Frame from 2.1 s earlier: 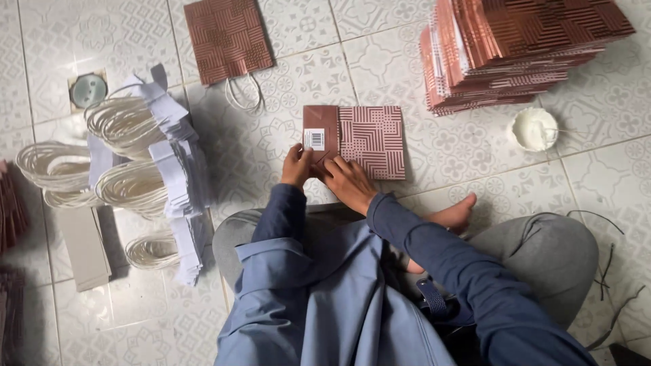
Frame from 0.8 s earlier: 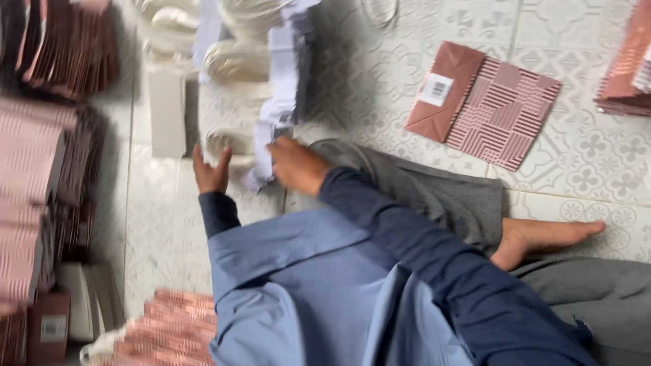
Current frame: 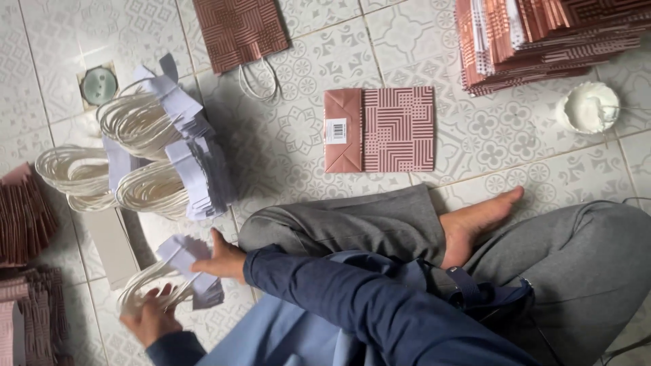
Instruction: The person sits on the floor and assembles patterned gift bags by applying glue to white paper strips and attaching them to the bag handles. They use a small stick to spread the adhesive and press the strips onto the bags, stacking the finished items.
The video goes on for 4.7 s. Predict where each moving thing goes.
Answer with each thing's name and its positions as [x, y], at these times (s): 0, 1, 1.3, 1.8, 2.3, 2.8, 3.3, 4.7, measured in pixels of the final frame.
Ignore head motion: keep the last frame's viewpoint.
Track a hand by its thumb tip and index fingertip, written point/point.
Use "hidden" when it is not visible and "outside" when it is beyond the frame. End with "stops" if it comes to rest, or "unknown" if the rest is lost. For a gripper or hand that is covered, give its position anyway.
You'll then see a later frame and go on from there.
small bundle of white bag handles: [173, 277] [268, 140] stops
white cord handle with paper strip: hidden hidden hidden hidden [267, 118] [495, 140] [525, 144] [510, 136]
thin glue stick: [606, 114] [606, 114] [606, 114] [606, 114] [606, 114] [606, 114] [606, 120] [535, 149]
left hand: [155, 297]/[137, 293] [252, 145]/[213, 127] [247, 142]/[230, 124] [247, 140]/[229, 127] [238, 131]/[213, 122] [416, 148]/[413, 136] [484, 177]/[496, 140] [490, 161]/[486, 129]
right hand: [190, 267]/[216, 227] [289, 140]/[297, 113] [291, 141]/[291, 118] [288, 141]/[285, 116] [289, 126]/[295, 97] [505, 152]/[506, 130] [596, 148]/[618, 111] [547, 144]/[543, 143]

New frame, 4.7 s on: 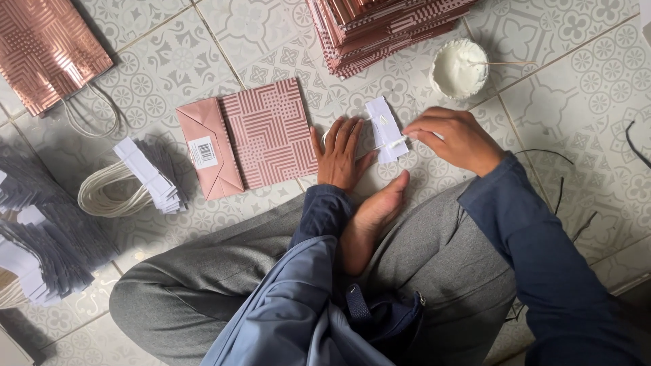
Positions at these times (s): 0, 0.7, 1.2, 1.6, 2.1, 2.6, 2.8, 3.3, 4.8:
white cord handle with paper strip: [370, 133] [370, 135] [401, 134] [410, 116] [400, 104] stops
white cord handle with paper strip: hidden hidden [354, 140] [340, 142] [348, 145] stops
thin glue stick: [405, 138] [406, 142] [448, 79] [461, 75] [394, 126] [383, 164] [368, 138] [363, 137] [488, 86]
left hand: [375, 152]/[361, 120] [376, 153]/[361, 121] [397, 153]/[389, 118] [399, 129]/[407, 86] [347, 170]/[337, 135] [347, 171]/[337, 138] stops
right hand: [410, 133]/[407, 132] [416, 137]/[407, 139] [477, 73]/[471, 73] [492, 71]/[486, 66] [404, 117]/[397, 114] [384, 158]/[377, 161] [374, 129]/[366, 131] [374, 151]/[365, 156] [505, 105]/[498, 84]

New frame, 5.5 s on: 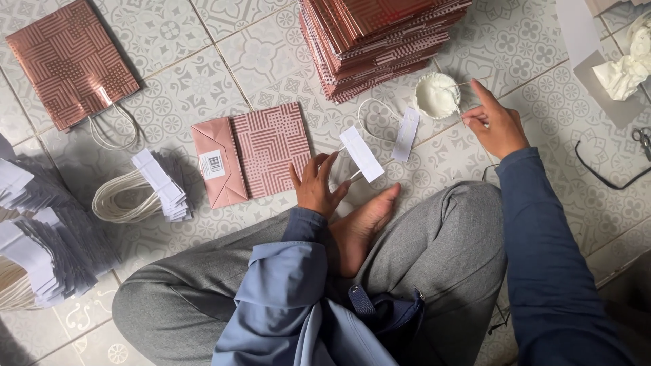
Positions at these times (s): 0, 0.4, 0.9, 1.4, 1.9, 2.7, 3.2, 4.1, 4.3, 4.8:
white cord handle with paper strip: [346, 163] [347, 163] [357, 156] [391, 138] [352, 143] [333, 154] [321, 144] [324, 155] stops
left hand: [348, 184]/[335, 154] [350, 184]/[336, 154] [363, 180]/[347, 148] [327, 163]/[297, 145] [294, 159]/[277, 135] [288, 161]/[288, 162] [290, 159]/[292, 159] [303, 167]/[301, 166] stops
right hand: [472, 122]/[473, 81] [461, 118]/[457, 84] [435, 116]/[433, 102] [378, 129]/[376, 121] [353, 138]/[347, 128] [333, 144]/[329, 138] [325, 126]/[320, 125] [324, 138]/[320, 140] stops

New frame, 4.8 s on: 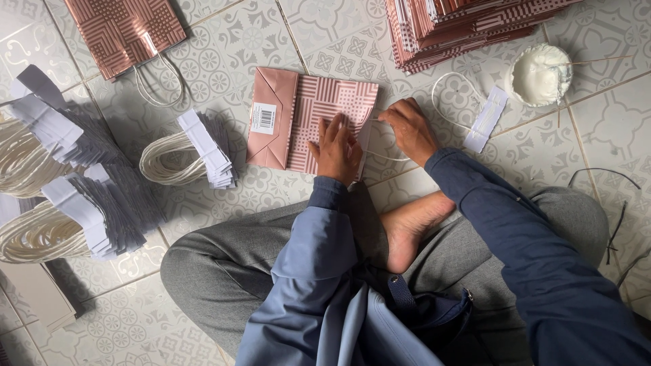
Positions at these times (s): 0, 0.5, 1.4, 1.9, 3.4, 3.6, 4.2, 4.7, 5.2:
copper patterned gift bag: [312, 124] [312, 124] [312, 124] [312, 124] [277, 122] [293, 115] [325, 119] [314, 110] [310, 103]
white cord handle with paper strip: [469, 108] [469, 108] [469, 108] [469, 108] [469, 108] [469, 108] [482, 135] [500, 145] [381, 169]
white cord handle with paper strip: [384, 139] [383, 139] [385, 140] [385, 140] hidden [403, 152] [391, 169] [375, 156] [351, 132]
left hand: [357, 147]/[353, 146] [357, 148]/[353, 142] [361, 149]/[361, 125] [358, 135]/[358, 128] [302, 133]/[298, 104] [282, 156]/[291, 133] [362, 174]/[370, 158] [344, 154]/[343, 134] [330, 147]/[332, 123]
right hand: [388, 117]/[379, 121] [388, 115]/[378, 120] [388, 117]/[379, 123] [389, 117]/[380, 123] [373, 99]/[358, 91] [358, 173]/[339, 168] [463, 81]/[456, 98] [527, 134]/[529, 129] [399, 162]/[393, 154]

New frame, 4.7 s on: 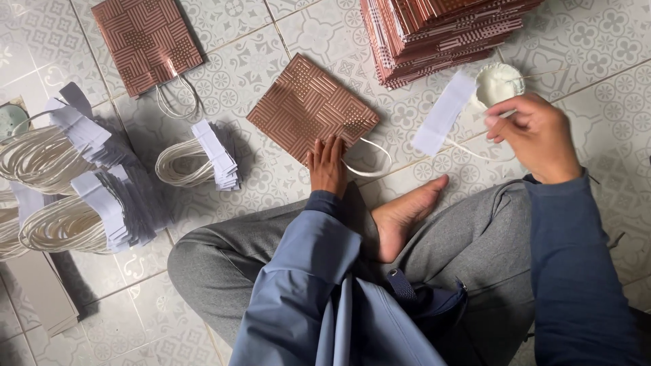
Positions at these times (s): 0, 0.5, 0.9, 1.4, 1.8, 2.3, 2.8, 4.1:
white cord handle with paper strip: [463, 122] [372, 161] [366, 152] [365, 158] stops
white cord handle with paper strip: [367, 158] [346, 137] [351, 138] [356, 141] [359, 145] [360, 145] [362, 147] [370, 160]
left hand: [340, 156]/[339, 138] [328, 151]/[329, 130] [331, 149]/[334, 128] [333, 151]/[336, 131] [335, 153]/[336, 129] [336, 154]/[336, 129] [337, 155]/[337, 130] [342, 165]/[339, 136]
right hand: [487, 119]/[489, 116] [388, 158]/[382, 152] [387, 144]/[381, 138] [379, 146]/[379, 146] [379, 146]/[375, 144] stops

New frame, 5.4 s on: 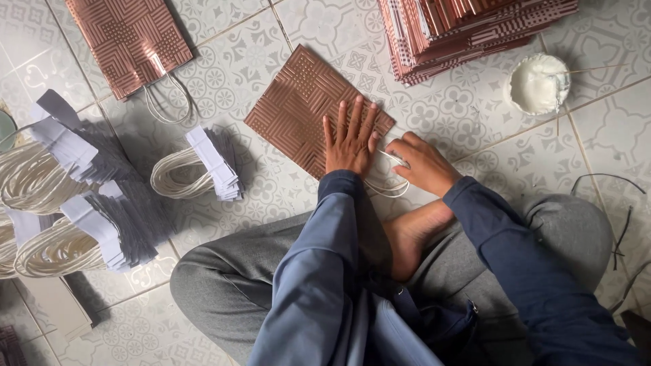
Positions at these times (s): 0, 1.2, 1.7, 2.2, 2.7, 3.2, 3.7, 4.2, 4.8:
copper patterned gift bag: [318, 114] [311, 111] [311, 115] [315, 128] [309, 123] [130, 38] [132, 42] [133, 34] [133, 34]
white cord handle with paper strip: [384, 177] hidden hidden [383, 176] [376, 176] [200, 103] [181, 106] [175, 110] [175, 110]
white cord handle with paper strip: [386, 171] hidden hidden [382, 173] [376, 175] [200, 103] [181, 106] [175, 110] [175, 110]
left hand: [378, 133]/[376, 105] [365, 138]/[364, 107] [369, 139]/[367, 108] [302, 166]/[277, 155] [315, 188]/[285, 172] [126, 96]/[93, 73] [127, 86]/[96, 82] [198, 28]/outside [481, 22]/outside
right hand: [397, 169]/[388, 151] [334, 143]/[338, 106] [342, 144]/[343, 107] [394, 123]/[384, 106] [384, 120]/[376, 107] [215, 42]/[205, 3] [198, 65]/[178, 31] [310, 80]/[306, 29] outside

